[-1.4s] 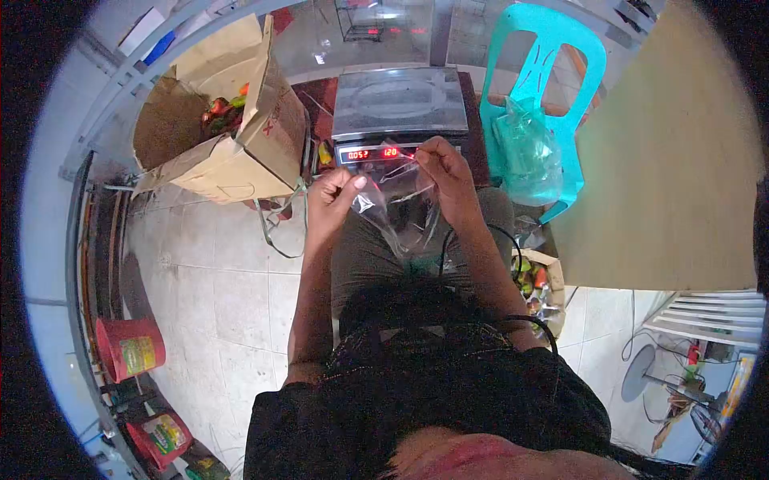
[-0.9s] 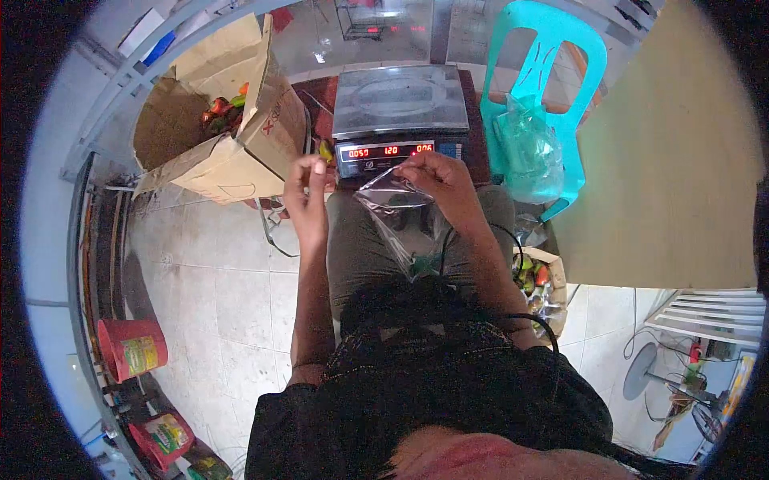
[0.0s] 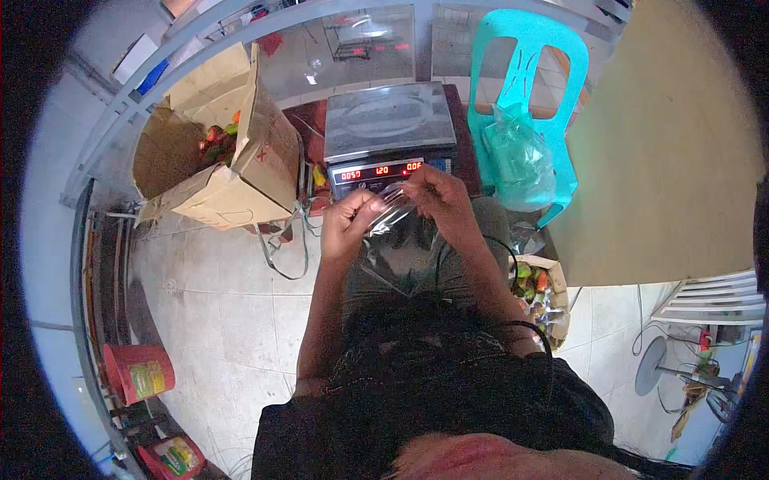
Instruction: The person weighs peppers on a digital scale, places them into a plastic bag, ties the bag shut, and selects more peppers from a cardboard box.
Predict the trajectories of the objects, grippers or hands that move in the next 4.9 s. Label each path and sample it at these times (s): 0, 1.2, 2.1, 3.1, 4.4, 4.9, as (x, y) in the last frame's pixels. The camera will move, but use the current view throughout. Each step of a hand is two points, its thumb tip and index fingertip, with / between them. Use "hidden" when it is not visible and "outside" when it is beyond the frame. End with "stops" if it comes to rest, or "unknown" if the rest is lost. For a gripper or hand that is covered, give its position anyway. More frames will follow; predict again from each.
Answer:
clear plastic bag: (396, 234) (403, 206) (384, 219) (394, 206) (383, 194) (382, 200)
left hand: (376, 202)/(379, 212) (353, 197)/(353, 209) (339, 192)/(342, 201) (322, 171)/(347, 179) (320, 176)/(329, 186) (316, 174)/(324, 182)
right hand: (409, 186)/(410, 194) (446, 161)/(442, 174) (427, 171)/(427, 181) (447, 159)/(445, 169) (426, 173)/(428, 184) (429, 171)/(430, 185)

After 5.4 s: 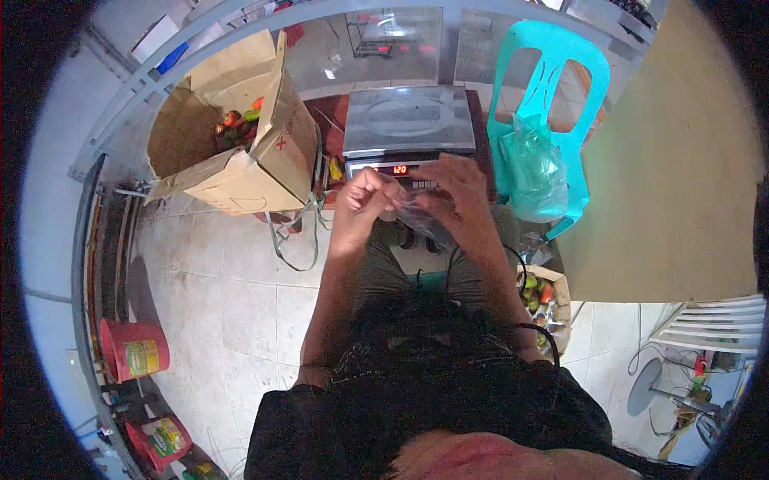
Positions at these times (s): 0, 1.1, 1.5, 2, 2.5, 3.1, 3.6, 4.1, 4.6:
clear plastic bag: (418, 216) (415, 236) (412, 235) (407, 214) (402, 212) (403, 224) (414, 219) (419, 211) (413, 207)
left hand: (392, 187)/(386, 196) (400, 199)/(407, 217) (387, 197)/(405, 204) (375, 181)/(387, 191) (367, 179)/(381, 181) (371, 179)/(386, 179) (384, 201)/(396, 201) (394, 203)/(407, 203) (371, 185)/(385, 182)
right hand: (427, 191)/(428, 178) (424, 197)/(420, 206) (422, 214)/(419, 215) (455, 171)/(442, 174) (420, 218)/(417, 220) (419, 213)/(410, 211) (455, 180)/(446, 192) (458, 176)/(437, 180) (443, 194)/(433, 191)

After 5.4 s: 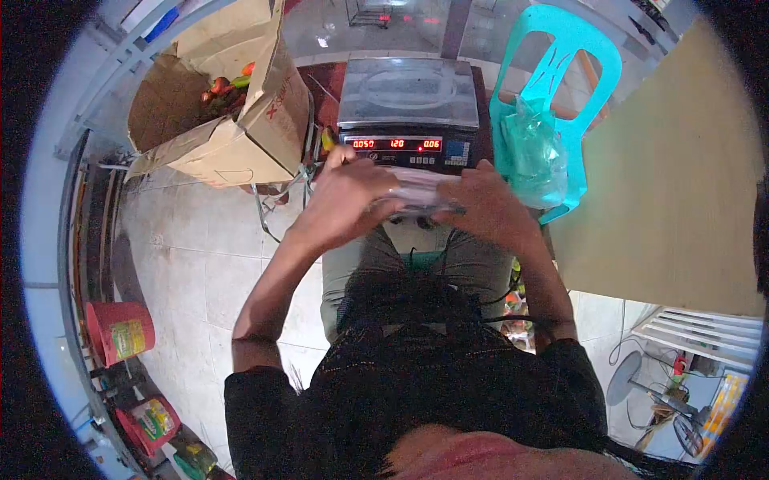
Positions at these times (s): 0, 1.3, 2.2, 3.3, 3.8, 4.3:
clear plastic bag: (416, 192) (410, 184) (462, 186) stops
left hand: (398, 211)/(389, 194) (384, 207)/(389, 193) (203, 106)/(206, 96) (239, 68)/(244, 55) (255, 71)/(256, 62) (244, 77)/(244, 67)
right hand: (442, 220)/(445, 195) (426, 209)/(422, 191) (478, 197)/(471, 188) (477, 193)/(473, 181) (478, 200)/(471, 185) (477, 199)/(470, 186)

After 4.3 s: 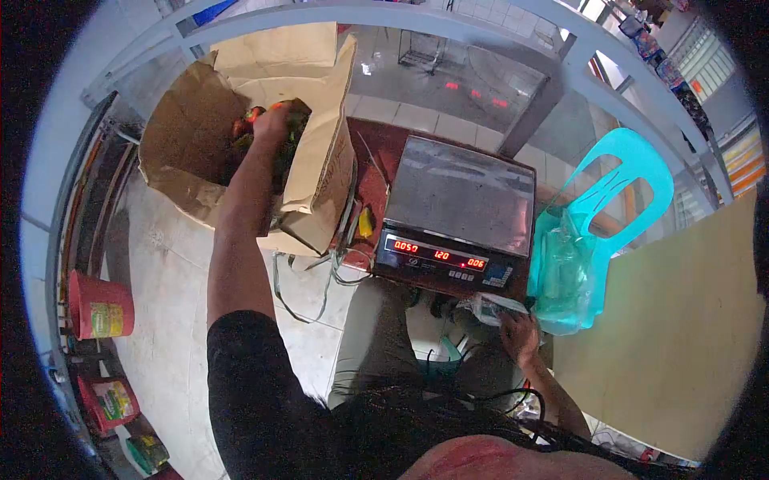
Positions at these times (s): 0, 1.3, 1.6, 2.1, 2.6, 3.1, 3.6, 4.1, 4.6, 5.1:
clear plastic bag: (495, 308) (495, 306) (491, 304) (492, 304) (488, 306) (469, 315) (467, 308) (483, 308) stops
handful of orange, red and green peppers: (288, 116) (469, 200) (457, 200) (452, 197) (456, 200) (466, 203) (485, 202) (475, 200) stops
left hand: (287, 118)/(289, 105) (483, 206)/(477, 179) (463, 207)/(454, 180) (448, 198)/(427, 184) (455, 204)/(437, 197) (462, 192)/(444, 182) (502, 209)/(496, 187) (417, 258)/(416, 251) (389, 305)/(388, 298) (388, 308)/(388, 302)
right hand: (506, 328)/(503, 315) (504, 328)/(505, 318) (503, 327)/(503, 314) (502, 325)/(501, 310) (498, 324)/(502, 317) (482, 335)/(482, 328) (480, 328)/(483, 324) (496, 328)/(497, 319) (495, 324)/(498, 316) (494, 325)/(495, 312)

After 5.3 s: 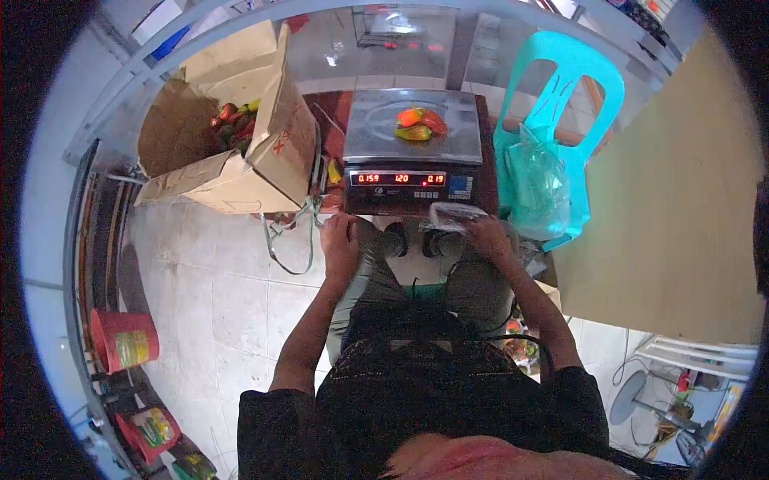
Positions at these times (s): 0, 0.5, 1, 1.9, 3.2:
left hand: (354, 226)/(353, 221) (355, 225)/(353, 222) (374, 215)/(372, 214) (203, 80)/(200, 80) (265, 131)/(265, 126)

